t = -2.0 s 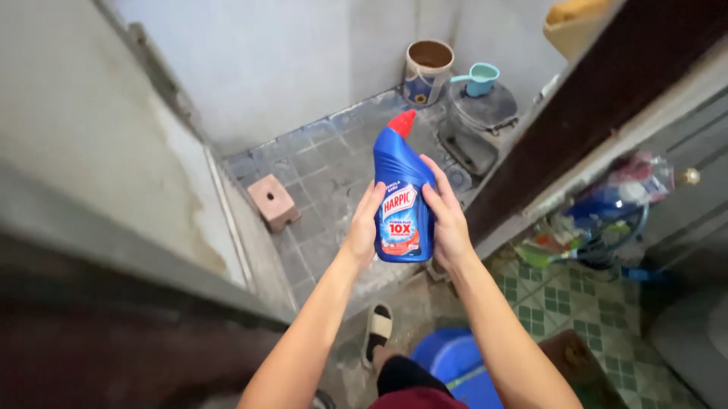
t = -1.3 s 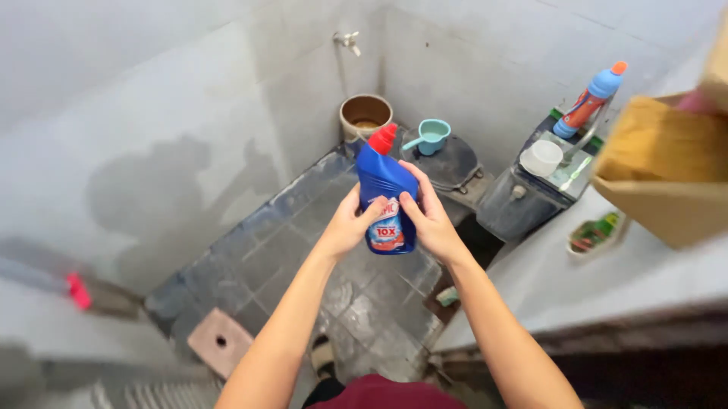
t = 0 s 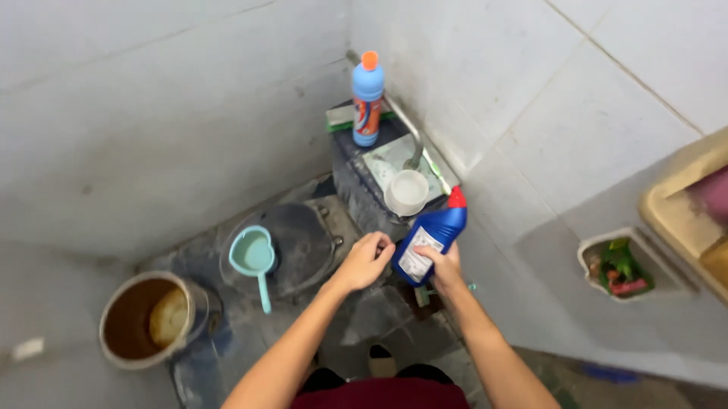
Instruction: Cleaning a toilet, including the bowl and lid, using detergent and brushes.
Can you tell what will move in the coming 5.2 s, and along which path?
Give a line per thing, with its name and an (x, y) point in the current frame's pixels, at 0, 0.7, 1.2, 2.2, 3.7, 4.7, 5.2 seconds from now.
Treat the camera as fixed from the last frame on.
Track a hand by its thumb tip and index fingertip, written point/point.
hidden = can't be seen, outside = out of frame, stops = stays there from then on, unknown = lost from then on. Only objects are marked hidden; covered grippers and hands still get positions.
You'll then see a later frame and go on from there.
dark blue Harpic bottle: (429, 243) (446, 268) (432, 231) (449, 230) (450, 196) (446, 193) (451, 204)
red bottle cap: (456, 198) (477, 232) (462, 195) (469, 175) hidden (434, 139) (430, 139)
clear plastic measuring cup: (406, 192) (413, 198) (411, 184) hidden (412, 162) stops
left hand: (393, 249)/(388, 245) (410, 221)/(423, 182) (408, 210)/(405, 163) (470, 183)/(490, 174) (469, 149)/(452, 162) (440, 118)/(431, 148) (424, 135)/(436, 123)
right hand: (416, 248)/(426, 227) (437, 271)/(443, 256) (429, 239)/(434, 206) (456, 227)/(446, 206) (429, 196)/(448, 175) (428, 190)/(454, 167) (445, 200)/(462, 179)

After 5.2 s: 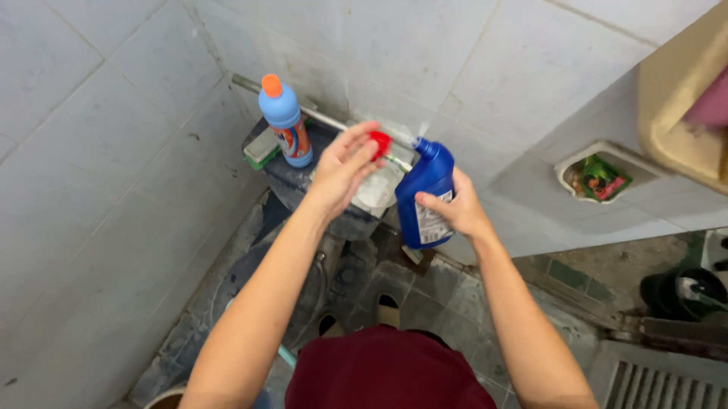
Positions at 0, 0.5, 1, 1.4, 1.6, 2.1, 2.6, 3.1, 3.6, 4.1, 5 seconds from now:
dark blue Harpic bottle: (425, 198) (452, 221) (464, 208) (478, 192) (480, 188) (474, 185) (471, 182) (462, 191) (463, 194) (461, 195) (428, 206)
red bottle cap: (378, 144) (369, 168) (363, 186) (358, 178) (358, 179) (360, 181) (358, 183) (355, 186) (356, 189) (356, 188) (374, 179)
clear plastic measuring cup: (375, 189) (388, 188) (396, 168) (396, 161) (396, 162) (397, 165) (394, 168) (391, 171) (392, 175) (393, 176) (379, 184)
left hand: (370, 144)/(376, 124) (369, 188)/(360, 201) (378, 170)/(372, 186) (377, 162)/(371, 182) (377, 162)/(369, 182) (379, 163)/(372, 183) (378, 165)/(371, 184) (374, 169)/(367, 190) (374, 172)/(370, 190) (374, 173)/(370, 192) (361, 186)/(355, 198)
right hand: (418, 197)/(425, 167) (431, 218)/(440, 190) (437, 212)/(443, 182) (452, 201)/(461, 167) (453, 198)/(461, 164) (448, 194)/(459, 157) (444, 189)/(452, 153) (434, 200)/(439, 166) (434, 199)/(440, 167) (435, 199)/(438, 166) (417, 205)/(425, 184)

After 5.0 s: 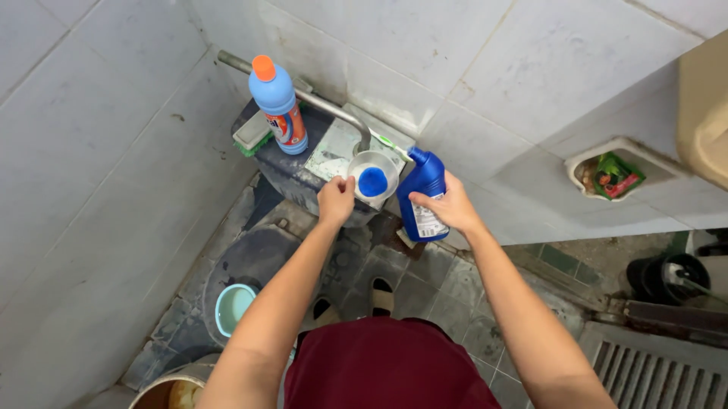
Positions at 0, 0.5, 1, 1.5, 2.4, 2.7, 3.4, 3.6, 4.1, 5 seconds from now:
dark blue Harpic bottle: (422, 198) (414, 210) (405, 224) (398, 229) (369, 233) (359, 216) (350, 152) (350, 151) (346, 153) hidden
red bottle cap: (365, 174) (378, 168) (384, 181) (380, 181) (347, 194) (322, 182) (356, 122) (355, 121) (352, 119) hidden
clear plastic measuring cup: (372, 177) (369, 197) (369, 197) (369, 197) (369, 197) (369, 197) (369, 197) (369, 197) (369, 197) hidden
light blue heart-shaped water dipper: (235, 309) (235, 309) (235, 309) (235, 309) (235, 309) (235, 309) (235, 309) (235, 309) (235, 309) (253, 341)
left hand: (353, 177)/(347, 190) (382, 182)/(380, 145) (390, 186)/(396, 169) (379, 175)/(387, 165) (370, 197)/(367, 174) (346, 159)/(335, 163) (353, 183)/(335, 153) (355, 181)/(334, 150) (330, 220)/(318, 203) (288, 369)/(275, 362)
right hand: (411, 197)/(419, 175) (400, 214)/(402, 179) (388, 222)/(392, 188) (385, 222)/(388, 189) (368, 226)/(361, 194) (344, 220)/(345, 183) (342, 150)/(356, 123) (341, 148)/(353, 117) (369, 149)/(397, 137) (296, 341)/(302, 345)

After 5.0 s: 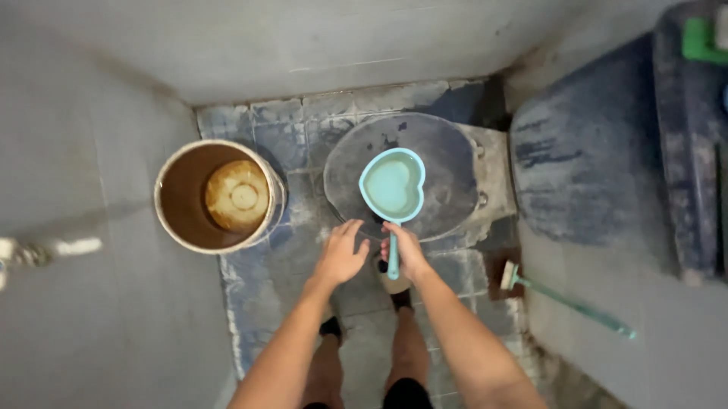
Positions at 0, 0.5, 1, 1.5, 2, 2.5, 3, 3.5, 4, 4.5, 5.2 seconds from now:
light blue heart-shaped water dipper: (392, 186) (240, 215) (56, 170) (97, 115) (94, 95) outside (26, 321) outside outside outside outside
left hand: (366, 242)/(358, 219) (271, 254)/(262, 236) (147, 244)/(134, 229) (136, 196)/(127, 186) (153, 199)/(143, 190) (132, 245)/(116, 238) (99, 384)/(80, 383) outside outside outside outside
right hand: (387, 223)/(384, 231) (340, 229)/(345, 233) (211, 170)/(223, 174) (200, 129)/(204, 133) (205, 134)/(214, 124) (117, 181)/(118, 160) (115, 289)/(124, 272) (105, 386)/(107, 375) (180, 392)/(185, 388) outside outside

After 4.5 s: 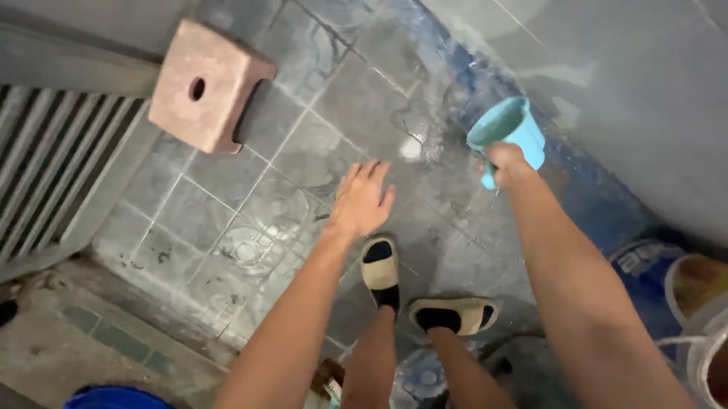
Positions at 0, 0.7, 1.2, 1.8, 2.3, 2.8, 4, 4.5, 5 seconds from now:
light blue heart-shaped water dipper: (506, 134) (491, 122) (665, 334) (679, 329) outside outside outside outside outside
left hand: (390, 189)/(386, 164) (392, 192)/(388, 168) (506, 274)/(519, 251) (599, 361)/(620, 347) outside outside outside outside outside
right hand: (484, 147)/(484, 147) (441, 170)/(468, 166) (595, 327)/(603, 342) (638, 342)/(612, 343) outside outside outside outside outside

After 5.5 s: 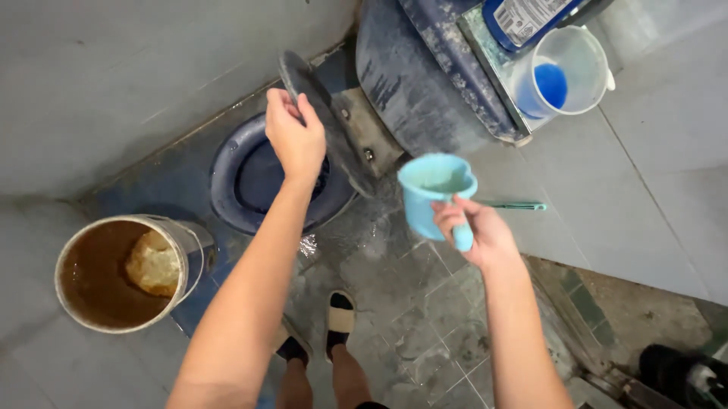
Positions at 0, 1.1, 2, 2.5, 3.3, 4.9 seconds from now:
light blue heart-shaped water dipper: (437, 195) (66, 251) (46, 280) (152, 191) (445, 216) (398, 250)
dark blue toilet lid: (328, 125) (292, 147) (279, 148) (293, 154) (283, 161) (393, 124)
left hand: (302, 94)/(292, 104) (233, 206)/(220, 196) (228, 221)/(220, 201) (208, 219)/(213, 207) (229, 188)/(222, 189) (405, 75)/(394, 83)
right hand: (457, 199)/(437, 204) (116, 272)/(122, 260) (87, 299)/(100, 296) (171, 279)/(174, 268) (468, 242)/(454, 241) (406, 292)/(398, 292)

